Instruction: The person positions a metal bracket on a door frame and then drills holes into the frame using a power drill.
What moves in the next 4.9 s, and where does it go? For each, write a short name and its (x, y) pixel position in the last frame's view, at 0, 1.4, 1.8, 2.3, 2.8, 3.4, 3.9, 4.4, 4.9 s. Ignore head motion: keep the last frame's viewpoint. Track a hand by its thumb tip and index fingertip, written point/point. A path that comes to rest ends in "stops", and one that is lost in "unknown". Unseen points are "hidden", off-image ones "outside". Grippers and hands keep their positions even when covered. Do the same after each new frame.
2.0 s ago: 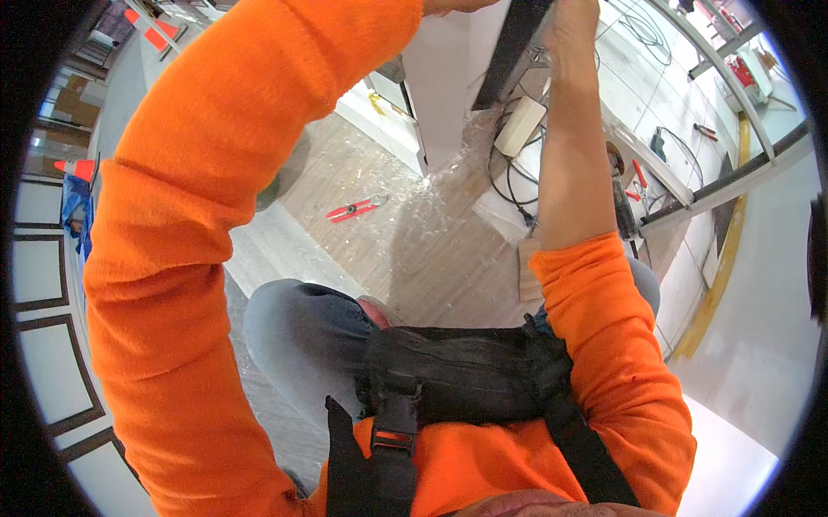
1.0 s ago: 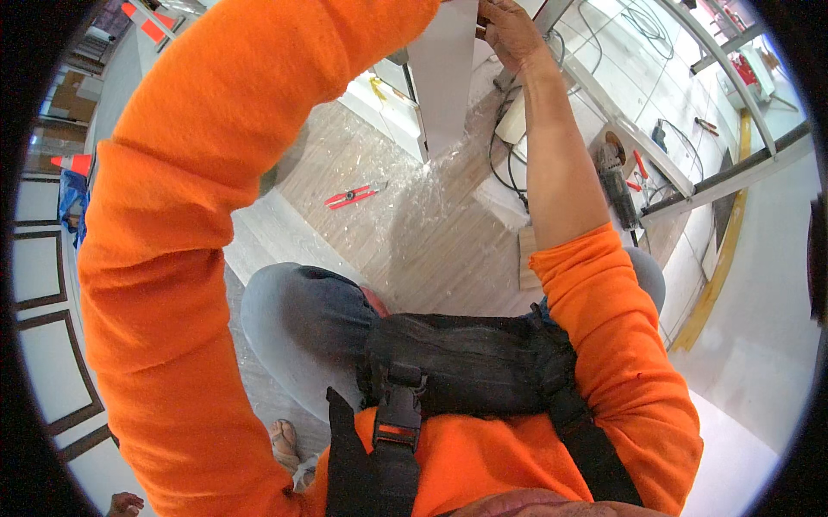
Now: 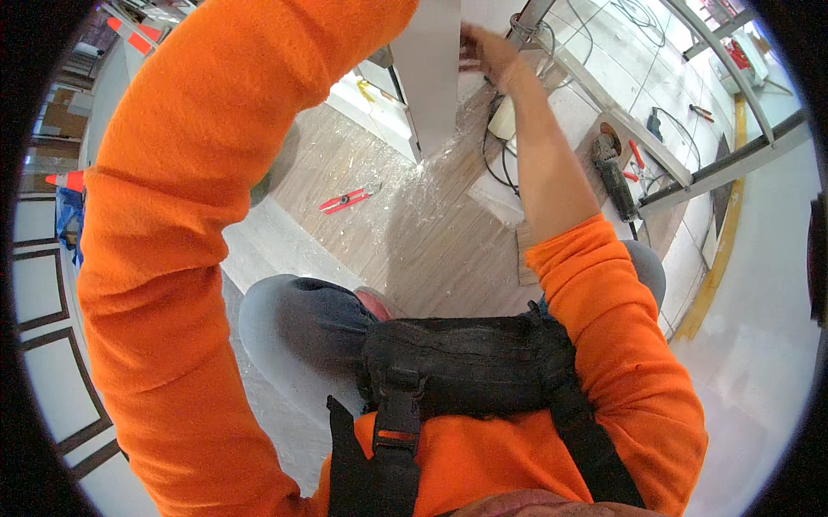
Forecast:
long pale grey frame panel: (431, 75) (424, 63) (430, 68) (439, 77) (444, 76) (436, 56) (437, 8) outside outside
left hand: outside outside outside outside outside outside (356, 14)/(339, 7) (367, 30)/(354, 18) (354, 19)/outside
right hand: (460, 22)/(445, 31) (454, 105)/(450, 110) (455, 100)/(450, 103) (440, 153)/(467, 115) (456, 129)/(466, 113) (467, 78)/(453, 73) (469, 72)/(454, 70) (454, 31)/(456, 20) (452, 31)/(454, 20)

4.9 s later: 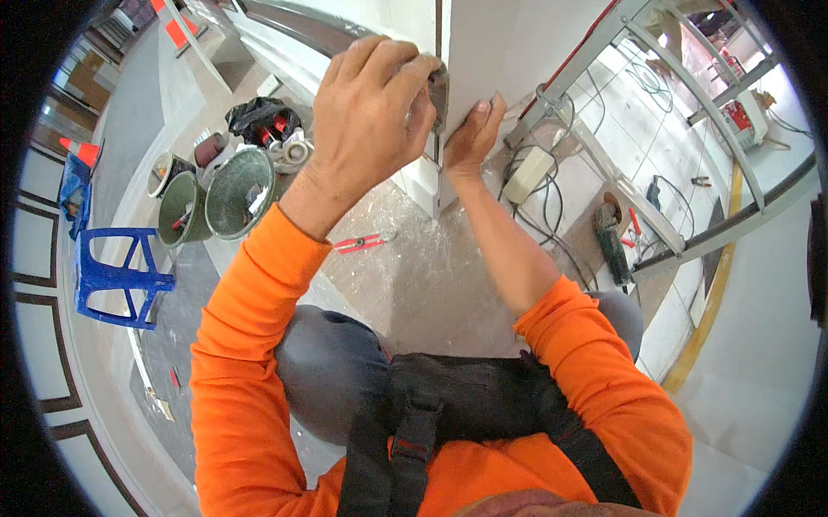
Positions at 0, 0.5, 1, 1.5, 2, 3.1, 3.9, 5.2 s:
long pale grey frame panel: (474, 65) (450, 195) (465, 152) (443, 140) (449, 121) (471, 122) (473, 121) (467, 133)
cream power strip with cord: (528, 174) (528, 174) (528, 174) (528, 174) (528, 174) (528, 174) (528, 174) (754, 238)
dark angle grinder: (611, 243) (611, 243) (611, 243) (611, 243) (611, 243) (613, 242) (626, 283) (626, 283)
left hand: (414, 85)/(434, 62) (542, 54)/(538, 42) (506, 74)/(484, 55) (497, 69)/(473, 53) (470, 56)/(473, 48) (495, 65)/(491, 48) (496, 81)/(508, 64) (481, 88)/(497, 71)
right hand: (484, 101)/(485, 88) (478, 96)/(488, 81) (455, 215)/(481, 195) (413, 206)/(461, 184) (416, 213)/(452, 181) (599, 258)/(613, 245) (578, 213)/(587, 206) unknown

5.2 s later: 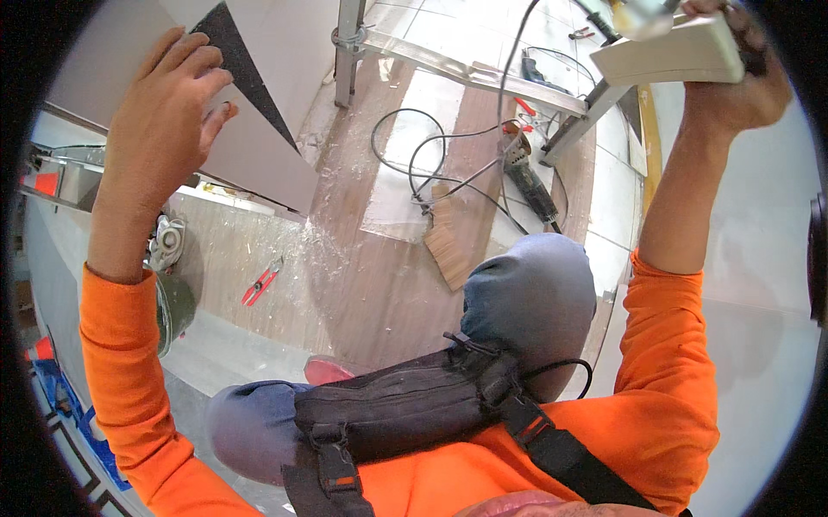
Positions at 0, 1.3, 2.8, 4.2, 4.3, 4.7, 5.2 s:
long pale grey frame panel: (233, 155) (165, 92) (161, 87) (197, 134) (203, 136) (199, 130) (216, 133)
long black metal strip: (246, 71) (268, 78) (250, 54) hidden hidden hidden hidden
cream power strip with cord: (670, 54) (439, 234) (358, 124) (335, 110) stops
left hand: (218, 102)/(223, 73) (275, 113)/(284, 89) (306, 102)/(300, 100) (193, 39)/(172, 25) (192, 33)/(171, 24) (193, 31)/(176, 28) (195, 64)/(171, 63)

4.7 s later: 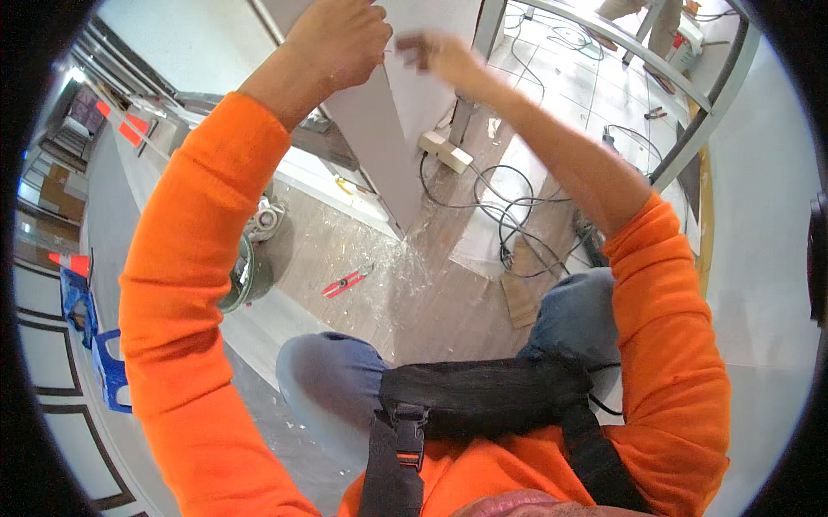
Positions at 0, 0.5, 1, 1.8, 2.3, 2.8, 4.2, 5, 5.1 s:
long pale grey frame panel: (369, 129) (372, 137) (389, 150) (386, 160) (376, 159) (373, 158) (361, 174) (379, 155) (387, 155)
cream power strip with cord: (446, 151) (446, 151) (446, 151) (446, 151) (446, 151) (446, 151) (450, 156) (461, 169) (465, 177)
left hand: (380, 52)/(365, 43) (374, 79)/(355, 69) (400, 71)/(385, 68) (367, 88)/(365, 75) (360, 89)/(342, 79) (353, 86)/(338, 76) (314, 99)/(307, 78) (374, 91)/(363, 75) (376, 91)/(361, 75)
right hand: (415, 55)/(400, 40) (399, 120)/(382, 111) (436, 198)/(431, 188) (540, 195)/(541, 190) (573, 229)/(580, 223) (498, 301)/(492, 303) (625, 386)/(625, 390) (532, 322)/(527, 311) (545, 332)/(541, 323)

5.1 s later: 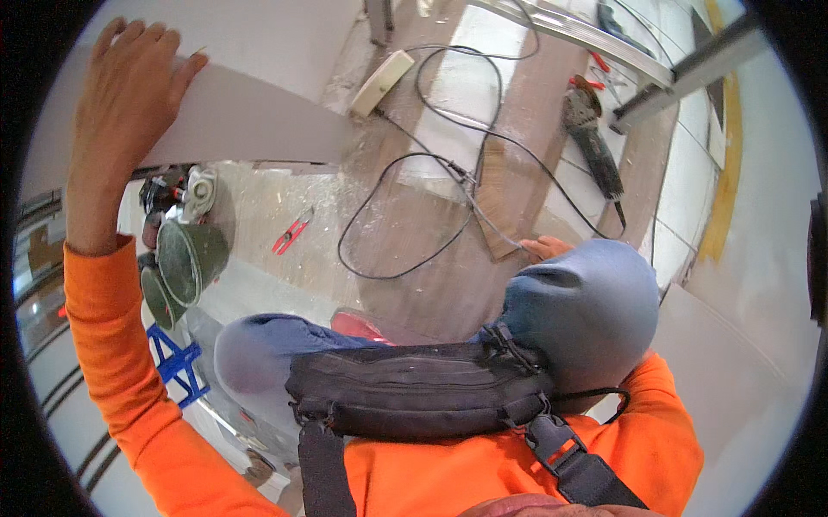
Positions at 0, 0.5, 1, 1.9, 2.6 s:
teal corded power drill: (613, 23) (613, 23) (613, 23) (654, 107) (655, 155)
left hand: (181, 53)/(160, 48) (172, 66)/(150, 60) (174, 64)/(153, 69) (160, 72)/(142, 73) (188, 51)/(160, 54)
right hand: (525, 260)/(520, 247) (447, 184)/(441, 173) (658, 174)/(667, 172) (667, 187)/(668, 166) (693, 188)/(693, 189)

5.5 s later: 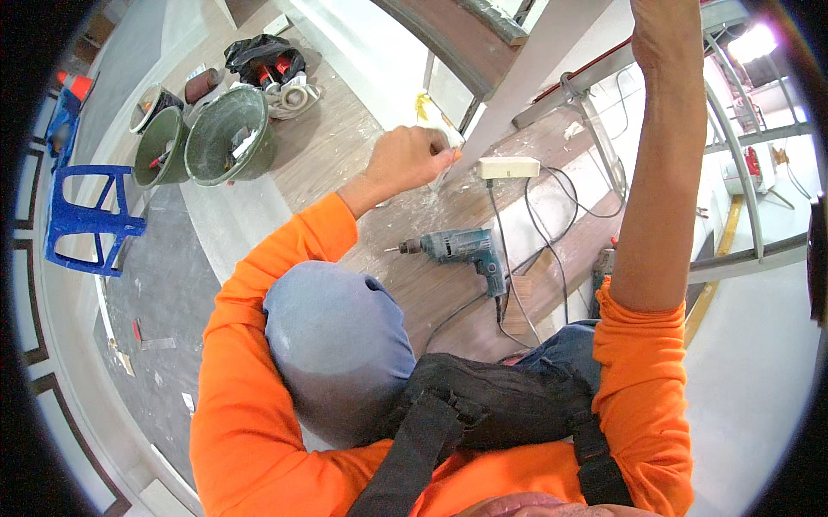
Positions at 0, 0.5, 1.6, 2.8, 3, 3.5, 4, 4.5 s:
long pale grey frame panel: (537, 65) (545, 61) (555, 49) outside outside outside (614, 48) (596, 75)
large green bucket of screws: (230, 136) (230, 136) (230, 136) (230, 136) (230, 136) (230, 136) (230, 137) (251, 200)
left hand: (458, 161)/(438, 152) (460, 165)/(449, 113) (473, 102)/(437, 23) unknown

